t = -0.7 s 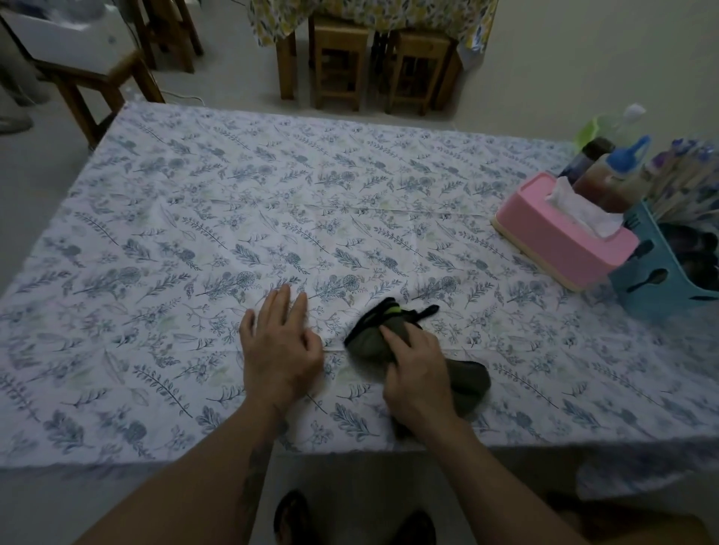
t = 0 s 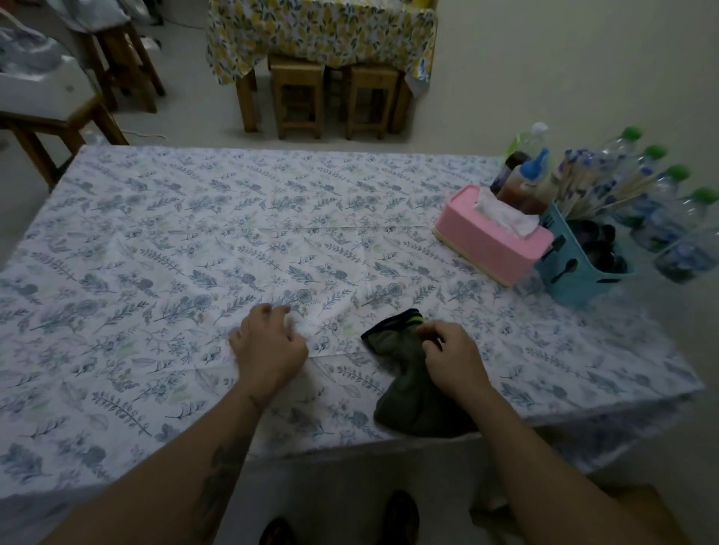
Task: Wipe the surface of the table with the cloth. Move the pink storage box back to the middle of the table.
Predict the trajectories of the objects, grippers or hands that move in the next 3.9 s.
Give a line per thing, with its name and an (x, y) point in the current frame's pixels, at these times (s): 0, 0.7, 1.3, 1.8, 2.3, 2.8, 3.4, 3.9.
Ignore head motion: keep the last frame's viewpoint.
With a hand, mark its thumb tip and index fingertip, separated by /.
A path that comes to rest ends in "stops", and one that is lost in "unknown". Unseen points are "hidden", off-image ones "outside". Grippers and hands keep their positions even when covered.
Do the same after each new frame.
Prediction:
dark green cloth: (416, 379) (401, 390) (415, 361) (425, 359) stops
pink tissue box: (492, 235) (492, 235) (492, 235) (492, 235) (492, 235) (488, 235) (363, 212) (311, 229)
left hand: (293, 332)/(287, 310) (387, 339)/(385, 316) (426, 357)/(414, 328) (447, 304)/(433, 294) (470, 213)/(457, 203) (457, 203)/(440, 196) (308, 191)/(306, 200) (252, 220)/(252, 227)
right hand: (427, 341)/(416, 330) (428, 346)/(418, 320) (456, 355)/(450, 320) (519, 296)/(519, 275) (546, 256)/(551, 257) (527, 256)/(530, 243) (418, 222)/(417, 206) (362, 235)/(356, 216)

